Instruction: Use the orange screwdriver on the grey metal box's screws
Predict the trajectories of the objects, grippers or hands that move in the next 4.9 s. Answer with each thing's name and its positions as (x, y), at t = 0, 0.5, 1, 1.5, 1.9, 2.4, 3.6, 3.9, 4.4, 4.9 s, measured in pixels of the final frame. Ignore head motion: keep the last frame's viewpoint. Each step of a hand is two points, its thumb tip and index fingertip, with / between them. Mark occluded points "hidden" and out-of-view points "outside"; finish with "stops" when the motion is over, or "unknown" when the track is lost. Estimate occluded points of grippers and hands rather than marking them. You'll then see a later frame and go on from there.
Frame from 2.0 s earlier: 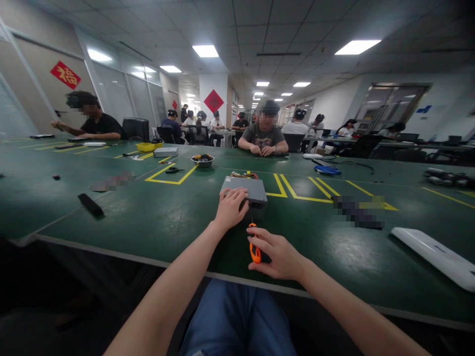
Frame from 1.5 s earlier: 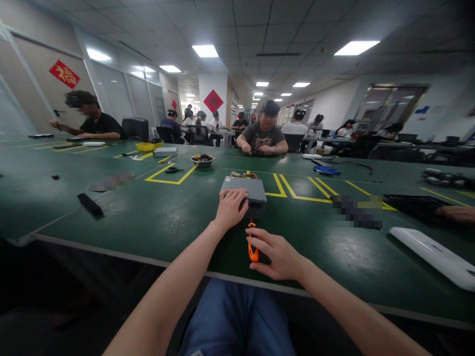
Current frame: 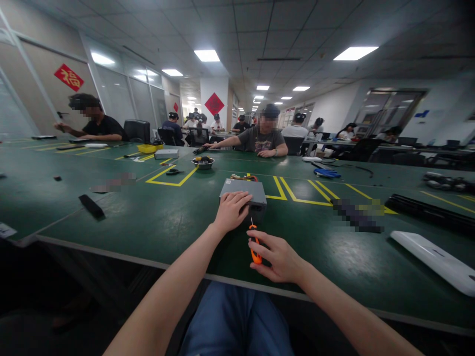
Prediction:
orange and black screwdriver: (254, 242) (254, 242) (254, 241) (256, 242) (255, 242) (255, 242) (271, 239) (270, 241) stops
right hand: (254, 264)/(249, 247) (255, 264)/(248, 245) (254, 264)/(247, 247) (254, 266)/(249, 248) (253, 266)/(251, 248) (254, 266)/(251, 246) (270, 258)/(264, 242) (270, 260)/(261, 243) (269, 261)/(260, 245) (267, 260)/(261, 248)

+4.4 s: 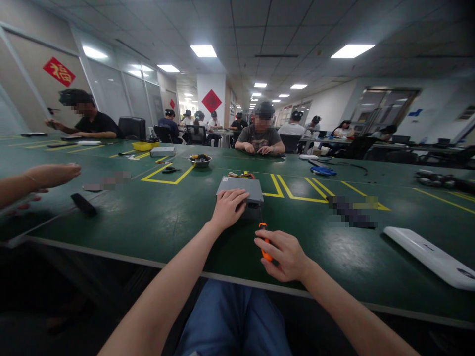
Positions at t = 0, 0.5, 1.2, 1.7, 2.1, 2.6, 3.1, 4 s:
right hand: (265, 259)/(257, 244) (264, 258)/(257, 247) (262, 255)/(258, 247) (259, 260)/(253, 245) (260, 260)/(256, 243) (258, 261)/(253, 242) (256, 260)/(252, 244) (255, 258)/(252, 242)

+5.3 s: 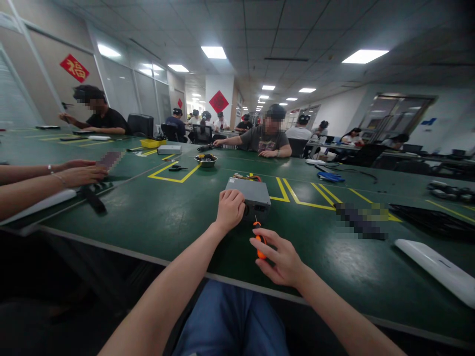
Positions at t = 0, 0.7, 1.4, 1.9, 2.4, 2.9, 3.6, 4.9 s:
left hand: (241, 200)/(244, 205) (240, 196)/(242, 200) (251, 204)/(257, 194) stops
right hand: (260, 259)/(252, 244) (254, 263)/(252, 247) (255, 264)/(250, 247) (252, 265)/(248, 247) (255, 261)/(253, 244) (254, 263)/(253, 244) (251, 267)/(249, 245) (260, 263)/(259, 246)

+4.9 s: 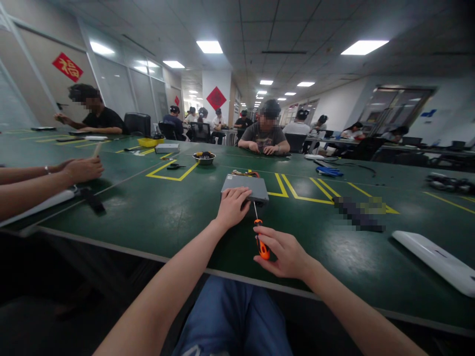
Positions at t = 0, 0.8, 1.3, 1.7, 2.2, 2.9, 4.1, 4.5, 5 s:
orange and black screwdriver: (260, 237) (272, 240) (283, 235) (286, 233) (272, 238) (269, 240) stops
right hand: (258, 258)/(257, 241) (270, 257)/(266, 243) (282, 245)/(278, 237) (286, 241)/(281, 234) (271, 257)/(267, 241) (267, 259)/(268, 241) (267, 259)/(261, 243) stops

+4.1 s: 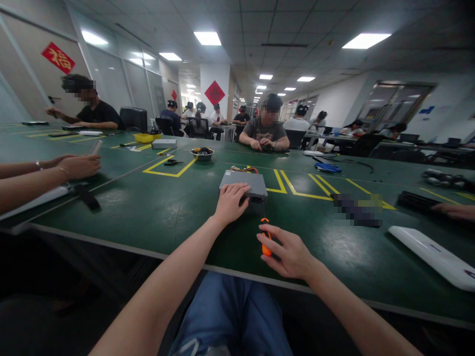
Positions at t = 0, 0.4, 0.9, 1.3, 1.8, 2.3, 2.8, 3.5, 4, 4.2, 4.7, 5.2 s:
orange and black screwdriver: (266, 235) (265, 235) (265, 235) (265, 236) (265, 235) (264, 236) (262, 235) (251, 233) (252, 235) (248, 237) stops
right hand: (265, 255)/(259, 238) (265, 255)/(258, 238) (264, 255)/(258, 240) (264, 255)/(258, 240) (264, 255)/(258, 239) (263, 255)/(260, 239) (262, 255)/(260, 240) (251, 256)/(244, 239) (246, 243)/(254, 237) (244, 229)/(252, 228) (248, 222)/(244, 222) (247, 222)/(246, 223)

